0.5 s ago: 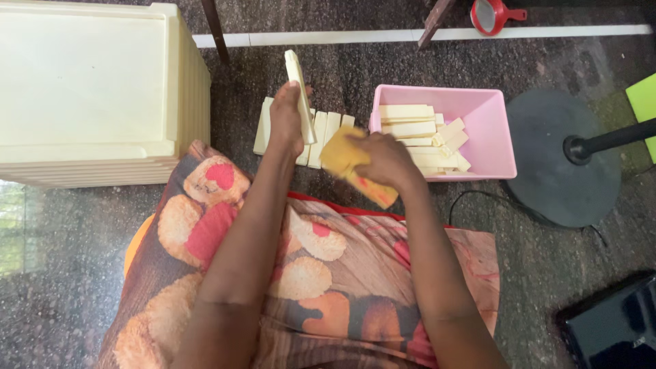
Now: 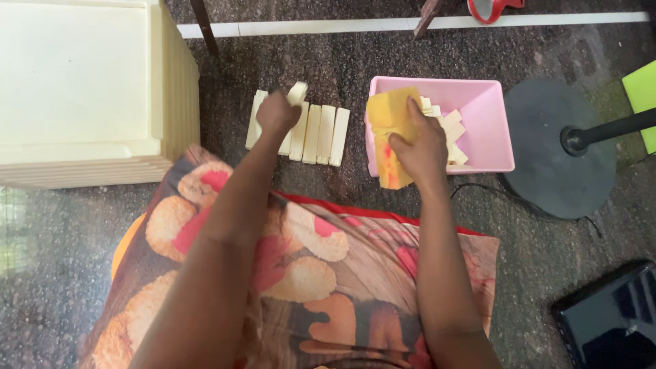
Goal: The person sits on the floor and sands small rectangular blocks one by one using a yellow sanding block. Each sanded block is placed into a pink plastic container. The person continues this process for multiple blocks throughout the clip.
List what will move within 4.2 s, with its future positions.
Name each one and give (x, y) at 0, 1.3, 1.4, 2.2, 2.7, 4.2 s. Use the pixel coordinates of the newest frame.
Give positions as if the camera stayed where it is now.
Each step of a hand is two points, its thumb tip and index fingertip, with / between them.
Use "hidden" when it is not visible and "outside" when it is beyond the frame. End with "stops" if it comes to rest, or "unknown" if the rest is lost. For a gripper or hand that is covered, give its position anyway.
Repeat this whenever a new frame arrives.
yellow sponge block with red stains: (393, 135) (492, 105) (492, 105) (390, 118) (336, 152) (393, 109)
cream rectangular block: (292, 105) (286, 129) stops
cream rectangular block: hidden hidden hidden (344, 128) (297, 94) (363, 105)
left hand: (298, 108)/(286, 100) (400, 151)/(398, 150) (401, 152)/(402, 146) (345, 78)/(351, 86) (272, 51)/(292, 60) (356, 99)/(368, 100)
right hand: (393, 140)/(412, 99) (493, 105)/(531, 75) (492, 105)/(531, 75) (389, 121)/(408, 81) (343, 171)/(333, 121) (389, 122)/(420, 71)

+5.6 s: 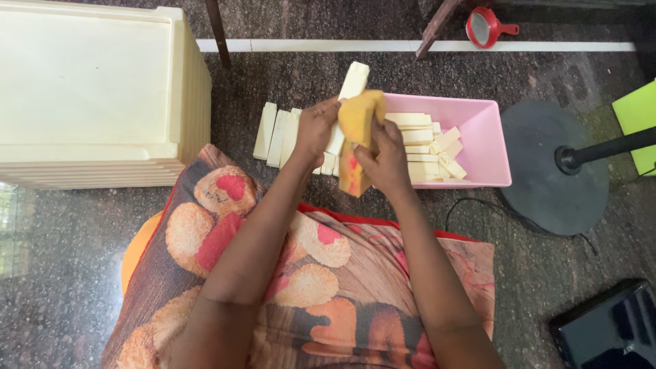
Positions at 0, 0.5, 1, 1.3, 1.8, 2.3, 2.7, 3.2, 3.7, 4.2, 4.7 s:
yellow sponge block with red stains: (359, 138) (378, 146) (367, 143) (363, 148) (352, 152) (389, 126) (420, 114) (373, 132) (368, 162) (357, 135) (377, 126)
cream rectangular block: (346, 107) (320, 82) (352, 107) (340, 104) (334, 97) (349, 111) (360, 123) (346, 112) (332, 100) (339, 104) (351, 122)
left hand: (342, 102)/(349, 100) (311, 81)/(319, 74) (352, 104)/(361, 110) (337, 97)/(343, 96) (326, 90)/(341, 96) (342, 102)/(348, 103) (358, 114)/(366, 120) (344, 102)/(355, 107) (326, 92)/(337, 92) (334, 98)/(346, 86) (353, 112)/(363, 99)
right hand: (361, 148)/(366, 112) (377, 148)/(389, 112) (369, 145)/(385, 107) (365, 155)/(373, 115) (356, 167)/(354, 125) (388, 139)/(408, 97) (412, 130)/(436, 91) (371, 144)/(391, 103) (372, 171)/(367, 129) (365, 156)/(366, 114) (375, 144)/(386, 105)

